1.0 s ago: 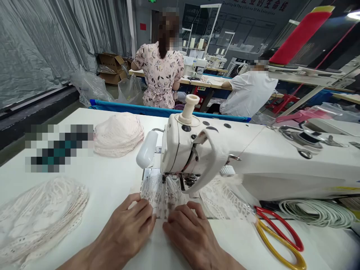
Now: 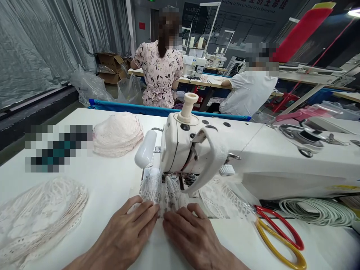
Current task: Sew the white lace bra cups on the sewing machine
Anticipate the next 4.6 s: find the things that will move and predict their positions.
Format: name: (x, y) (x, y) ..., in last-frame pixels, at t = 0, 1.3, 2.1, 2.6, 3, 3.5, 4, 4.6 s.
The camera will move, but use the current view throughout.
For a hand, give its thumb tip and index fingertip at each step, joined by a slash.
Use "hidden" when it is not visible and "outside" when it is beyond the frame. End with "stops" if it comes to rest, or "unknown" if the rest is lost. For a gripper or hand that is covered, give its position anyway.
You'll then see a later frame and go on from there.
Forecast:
white lace bra cup: (163, 200) (160, 181) (154, 175) (152, 170) (140, 204) (131, 249) outside hidden
left hand: (153, 223)/(162, 214) (164, 192)/(169, 190) (162, 202)/(164, 196) (163, 190)/(162, 186) (148, 237)/(152, 235) (146, 215)/(140, 219) unknown
right hand: (173, 228)/(166, 229) (163, 211)/(170, 184) (168, 219)/(171, 199) (170, 195)/(182, 201) (172, 207)/(175, 204) (162, 220)/(160, 215) unknown

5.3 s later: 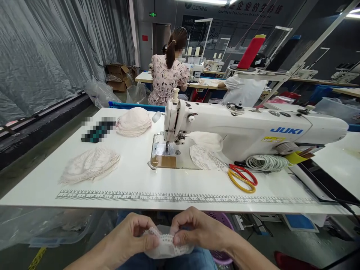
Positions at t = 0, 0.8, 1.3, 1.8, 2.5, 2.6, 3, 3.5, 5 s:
white lace bra cup: (166, 243) (160, 242) (161, 248) (165, 255) (160, 240) (163, 238) (162, 237) (158, 231) (161, 159)
left hand: (163, 241)/(158, 245) (166, 257)/(166, 245) (167, 236)/(165, 249) (167, 239)/(162, 249) (162, 235)/(162, 239) (160, 231)/(161, 237) (161, 227)/(160, 238) (157, 236)/(157, 232) unknown
right hand: (172, 245)/(172, 246) (167, 242)/(173, 244) (179, 267)/(174, 250) outside/(181, 260) (168, 245)/(175, 237) (167, 243)/(175, 235) (166, 243)/(170, 235) (158, 222)/(167, 222) (174, 160)/(168, 158)

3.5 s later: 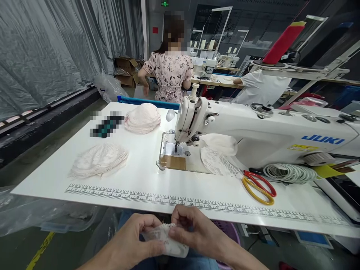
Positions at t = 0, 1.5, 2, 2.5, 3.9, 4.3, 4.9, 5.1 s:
white lace bra cup: (168, 239) (171, 160) (170, 154) (164, 146) (166, 150) (176, 156) (175, 154) (175, 153)
right hand: (169, 231)/(177, 231) (184, 162)/(178, 159) (182, 162)/(178, 157) (182, 164)/(180, 160) (180, 165)/(177, 157) (182, 162)/(181, 156) (186, 160)/(185, 166) (184, 163)/(183, 162)

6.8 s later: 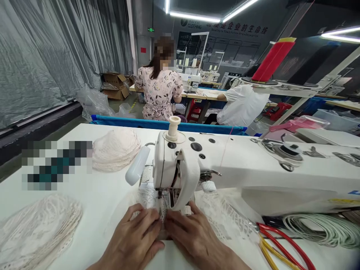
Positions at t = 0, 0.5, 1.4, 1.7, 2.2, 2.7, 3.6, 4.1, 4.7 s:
white lace bra cup: (146, 202) (144, 199) (140, 191) (139, 191) (105, 254) hidden hidden hidden hidden
left hand: (166, 234)/(167, 223) (160, 225)/(167, 214) (161, 217)/(163, 209) (158, 217)/(162, 204) outside/(113, 264) unknown
right hand: (172, 226)/(170, 233) (165, 253)/(164, 223) (162, 240)/(162, 210) (161, 240)/(163, 209) outside/(127, 266) unknown

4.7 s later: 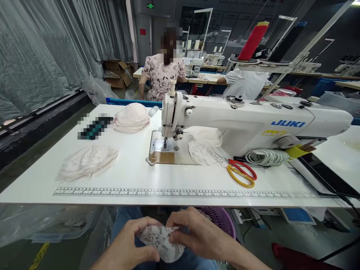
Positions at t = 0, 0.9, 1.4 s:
white lace bra cup: (162, 241) (148, 156) (142, 150)
left hand: (164, 252)/(161, 238) (160, 150)/(154, 146) (159, 147)/(165, 151)
right hand: (173, 239)/(169, 240) (171, 156)/(165, 158) (169, 155)/(164, 156)

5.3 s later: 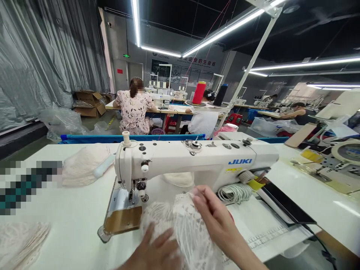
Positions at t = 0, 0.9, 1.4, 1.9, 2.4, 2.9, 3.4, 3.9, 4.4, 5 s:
white lace bra cup: (160, 224) (104, 267) (109, 252) (109, 264) (115, 267) (118, 249) (123, 233) (128, 223) (127, 211) (127, 205)
small stack of white lace cups: (192, 229) (176, 212) stops
left hand: (177, 263)/(181, 266) (98, 234)/(108, 231) outside unknown
right hand: (192, 197)/(189, 204) (119, 237)/(120, 230) (125, 245)/(117, 236) outside/(109, 265) (129, 234)/(126, 235) (132, 223)/(125, 216) (137, 212)/(132, 209) (123, 229)/(130, 214) (126, 233)/(132, 207) (138, 211)/(132, 216)

